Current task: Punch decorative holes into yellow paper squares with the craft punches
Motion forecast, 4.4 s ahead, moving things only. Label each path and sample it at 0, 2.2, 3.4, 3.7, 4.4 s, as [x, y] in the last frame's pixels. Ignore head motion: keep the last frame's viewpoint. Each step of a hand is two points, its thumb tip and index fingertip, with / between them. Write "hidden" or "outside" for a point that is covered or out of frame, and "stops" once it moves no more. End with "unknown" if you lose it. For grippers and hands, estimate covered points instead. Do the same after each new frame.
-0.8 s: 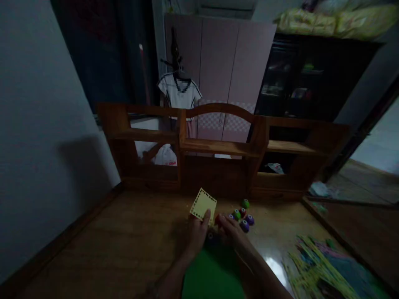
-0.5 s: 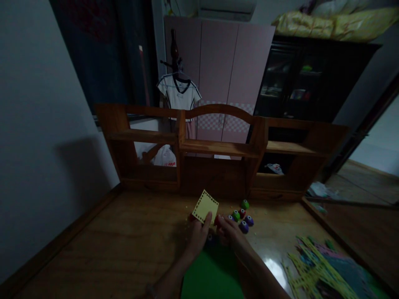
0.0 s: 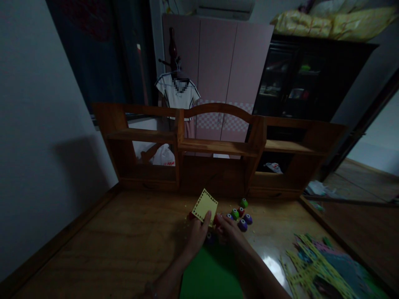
red craft punch: [217, 221] [215, 228] [219, 229] [218, 228] [221, 220]

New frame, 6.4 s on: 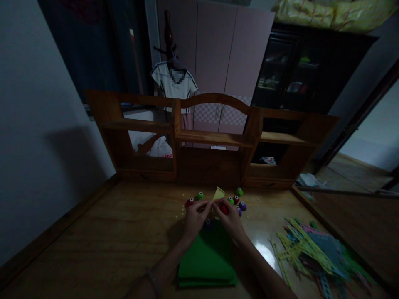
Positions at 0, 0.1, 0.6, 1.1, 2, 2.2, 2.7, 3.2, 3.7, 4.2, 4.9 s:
yellow paper square with punched border: [218, 196] [218, 196] [216, 196] [211, 200] [213, 191] [212, 191] [203, 190] [204, 190] [204, 189] [208, 190] [214, 195]
red craft punch: [224, 209] [224, 209] [224, 209] hidden hidden hidden [226, 201] [224, 204] [216, 207] stops
left hand: [211, 204]/[213, 203] [211, 204]/[213, 203] [210, 204]/[211, 202] [206, 201]/[207, 201] [197, 197]/[198, 194] [210, 204]/[213, 206] [206, 202]/[207, 207] [207, 202]/[208, 205] [204, 200]/[207, 205] [207, 202]/[208, 210] [211, 205]/[212, 213]
right hand: [216, 204]/[214, 205] [216, 205]/[214, 205] [215, 205]/[214, 207] [225, 200]/[223, 204] [224, 199]/[224, 208] [224, 199]/[224, 207] [229, 194]/[221, 196] [229, 193]/[220, 207] [220, 203]/[214, 211] [220, 202]/[215, 213] [218, 202]/[220, 214]

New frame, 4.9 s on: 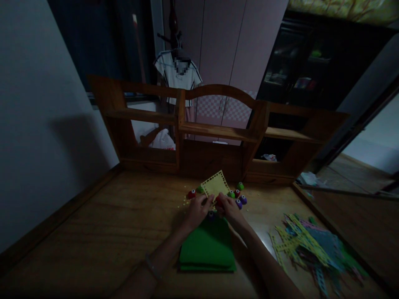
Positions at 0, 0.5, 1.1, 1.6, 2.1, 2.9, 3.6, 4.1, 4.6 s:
yellow paper square with punched border: [216, 187] [217, 188] [216, 189] [215, 187] [215, 189] [212, 191] [209, 189] [208, 187] [204, 187]
left hand: [213, 197]/[213, 205] [215, 198]/[215, 205] [214, 198]/[215, 204] [214, 199]/[214, 205] [213, 197]/[215, 200] [210, 196]/[211, 193] [208, 194]/[209, 193] [207, 192]/[207, 189] [204, 190]/[207, 191]
right hand: [220, 194]/[221, 206] [220, 196]/[226, 207] [219, 195]/[222, 208] [220, 195]/[221, 208] [218, 198]/[221, 210] [212, 202]/[215, 208] [214, 201]/[215, 198] [214, 200]/[215, 198] [221, 195]/[219, 194]

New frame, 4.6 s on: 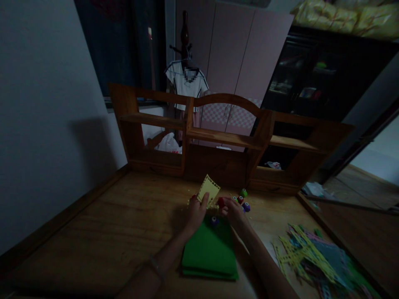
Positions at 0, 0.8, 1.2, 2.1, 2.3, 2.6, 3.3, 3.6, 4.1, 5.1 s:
yellow paper square with punched border: [208, 191] [213, 192] [210, 195] [211, 203] [211, 204] [211, 203] [212, 202] [213, 202] [219, 200] [217, 205]
red craft punch: [221, 202] [230, 207] [231, 206] [230, 206] [229, 207] [229, 208] [228, 209] [228, 208] [230, 207] [235, 204]
left hand: [208, 195]/[211, 195] [213, 198]/[215, 201] [209, 195]/[205, 186] [217, 203]/[219, 202] [216, 203]/[218, 201] [216, 203]/[218, 202] [216, 202]/[218, 201] stops
right hand: [225, 200]/[223, 199] [220, 205]/[219, 206] [221, 205]/[220, 206] [220, 203]/[219, 205] [219, 204]/[217, 205] [220, 203]/[218, 206] [220, 204]/[218, 205] [220, 203]/[218, 205] [229, 200]/[228, 209] [226, 201]/[224, 203]

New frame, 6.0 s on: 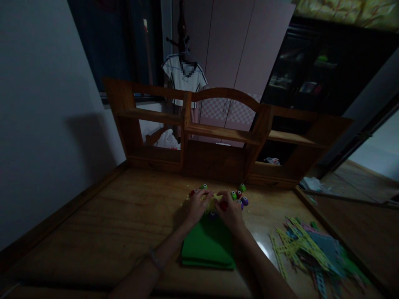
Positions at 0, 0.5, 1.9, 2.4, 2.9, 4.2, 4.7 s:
yellow paper square with punched border: [215, 198] [213, 200] [209, 207] [211, 200] [212, 194] [219, 190] [218, 188]
red craft punch: [224, 205] [225, 205] hidden [239, 203] hidden hidden hidden
left hand: [212, 193]/[213, 195] [213, 194]/[215, 198] [211, 204]/[211, 205] [209, 192]/[210, 194] [205, 188]/[207, 187] [212, 195]/[213, 198] [215, 198]/[216, 196]
right hand: [218, 201]/[218, 195] [218, 200]/[218, 197] [214, 207]/[213, 207] [230, 196]/[231, 197] [229, 193]/[225, 204] [226, 195]/[230, 205] [226, 194]/[229, 204]

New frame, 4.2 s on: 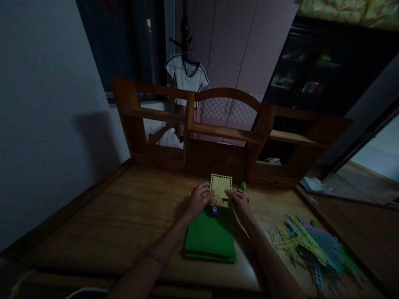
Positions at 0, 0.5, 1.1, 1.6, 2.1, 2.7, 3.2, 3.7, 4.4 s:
yellow paper square with punched border: [221, 187] [220, 185] [218, 189] [206, 177] [191, 178] [205, 180] [207, 184] [215, 186] [210, 183]
red craft punch: hidden hidden hidden hidden [235, 195] [241, 201] [239, 203] hidden hidden
left hand: [214, 191]/[215, 194] [217, 194]/[218, 192] [214, 190]/[216, 192] [207, 185]/[210, 191] [198, 183]/[200, 188] [209, 189]/[213, 193] [208, 187]/[212, 196] [217, 195]/[217, 195] [215, 196]/[212, 194]
right hand: [228, 192]/[231, 202] [228, 191]/[231, 201] [225, 193]/[228, 202] [237, 187]/[228, 193] [241, 186]/[231, 191] [234, 194]/[235, 201] stops

